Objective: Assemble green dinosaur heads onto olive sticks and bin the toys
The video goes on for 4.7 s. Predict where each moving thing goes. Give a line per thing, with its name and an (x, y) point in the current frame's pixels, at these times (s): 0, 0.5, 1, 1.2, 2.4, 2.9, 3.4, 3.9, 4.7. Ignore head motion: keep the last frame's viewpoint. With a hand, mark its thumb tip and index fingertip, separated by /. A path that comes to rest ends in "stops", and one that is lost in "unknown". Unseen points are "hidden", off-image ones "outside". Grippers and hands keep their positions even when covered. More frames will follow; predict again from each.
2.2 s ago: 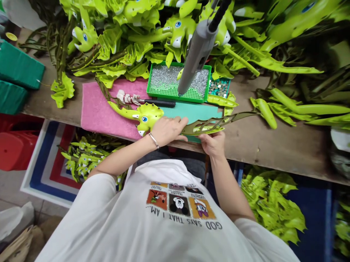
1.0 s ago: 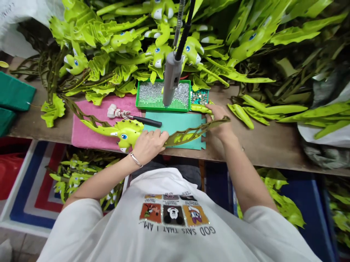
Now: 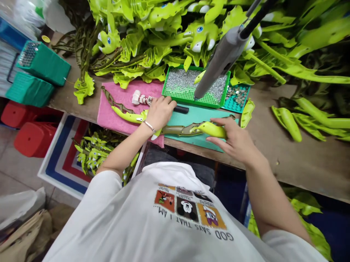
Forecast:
green dinosaur head toy with olive stick: (152, 121) (154, 122) (151, 119) (150, 118) (156, 108) (156, 106) (153, 106) (146, 120) (193, 127)
curved green plastic cover piece: (212, 130) (191, 131) (186, 132) (184, 132) (200, 122) (201, 121) (198, 123) (192, 133) (236, 130)
left hand: (170, 109)/(174, 108) (180, 136)/(183, 123) (177, 134)/(184, 121) (176, 134)/(183, 121) (185, 125)/(182, 116) (184, 122)/(184, 113) (180, 117)/(190, 105) (155, 134)/(167, 118) (177, 125)/(185, 115)
right hand: (208, 138)/(209, 121) (194, 136)/(189, 124) (189, 138)/(184, 124) (187, 138)/(181, 125) (204, 127)/(204, 123) (205, 127)/(207, 123) (179, 122)/(177, 121) (172, 137)/(169, 130) (230, 115)/(223, 110)

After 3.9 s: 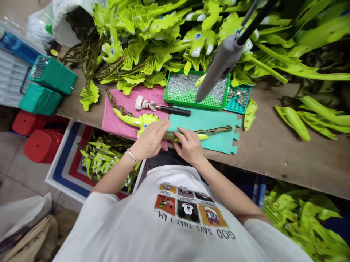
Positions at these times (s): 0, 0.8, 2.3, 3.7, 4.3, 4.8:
green dinosaur head toy with olive stick: (150, 124) (197, 129) (197, 126) (193, 125) (190, 123) (191, 127)
curved green plastic cover piece: (196, 136) (238, 133) (253, 127) (239, 130) (235, 132) (234, 132)
left hand: (159, 138)/(170, 121) (180, 128)/(187, 118) (184, 130)/(190, 125) (177, 136)/(184, 131) (169, 134)/(180, 128) (181, 138)/(182, 134)
right hand: (176, 140)/(172, 133) (233, 117)/(226, 112) (211, 126)/(215, 125) (186, 138)/(185, 136) (185, 131)/(186, 130) (181, 140)/(182, 138)

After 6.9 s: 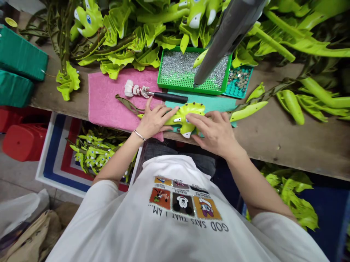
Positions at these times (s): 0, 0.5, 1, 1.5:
green dinosaur head toy with olive stick: (191, 116) (192, 114) (188, 118) (185, 119)
curved green plastic cover piece: (248, 111) (246, 112) (236, 114) (226, 116)
gray electric screwdriver: (229, 36) (229, 36) (229, 36) (238, 11)
left hand: (172, 127)/(176, 108) (175, 123)/(177, 108) (158, 122)/(134, 102) (165, 114)/(153, 115)
right hand: (194, 132)/(186, 117) (192, 127)/(177, 122) (200, 112)/(199, 97) (190, 63)/(202, 28)

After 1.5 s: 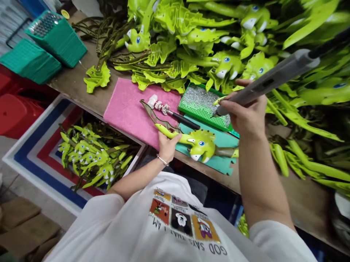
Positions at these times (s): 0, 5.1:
left hand: (181, 134)/(168, 130) (181, 128)/(167, 123)

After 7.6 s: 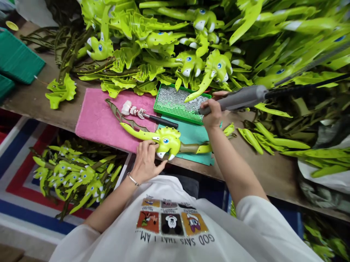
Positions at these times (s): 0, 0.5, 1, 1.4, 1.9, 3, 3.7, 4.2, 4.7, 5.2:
green dinosaur head toy with olive stick: (168, 141) (169, 140) (169, 140) (169, 140) (166, 140) (165, 139) (154, 136) stops
curved green plastic cover piece: (204, 148) (205, 147) (205, 147) (205, 147) (205, 148) hidden (194, 145) (195, 145) (189, 147) (190, 146)
gray electric screwdriver: (236, 100) (236, 98) (236, 96) (226, 93) (237, 94) (219, 147) (227, 95) (233, 92) (241, 137) (220, 125)
left hand: (164, 157)/(160, 145) (184, 127)/(187, 121) (187, 109)/(197, 107) (170, 115)/(186, 111) (180, 154)/(173, 127) (176, 151)/(171, 127) (180, 154)/(177, 132) (183, 150)/(177, 134) stops

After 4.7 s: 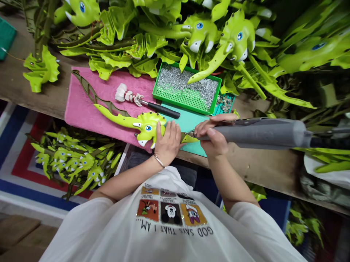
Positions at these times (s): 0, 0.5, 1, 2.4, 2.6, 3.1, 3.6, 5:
curved green plastic cover piece: (190, 138) (191, 138) (195, 137) (185, 138) (194, 138) (194, 137) (194, 137) (198, 135)
gray electric screwdriver: (257, 134) (232, 117) (242, 78) (235, 144) (267, 123) (237, 77) (232, 73) (268, 142)
left hand: (184, 142)/(179, 125) (183, 142)/(179, 125) (184, 142)/(178, 125) (184, 139)/(178, 125) (184, 141)/(179, 125) (185, 142)/(179, 125) (185, 143)/(179, 125) (183, 138)/(197, 132)
right hand: (207, 131)/(206, 132) (193, 126)/(196, 120) (213, 77)/(211, 81) (191, 144)/(194, 140) (207, 124)/(210, 113) (207, 77)/(210, 76) (204, 72)/(207, 73) (220, 134)/(225, 133)

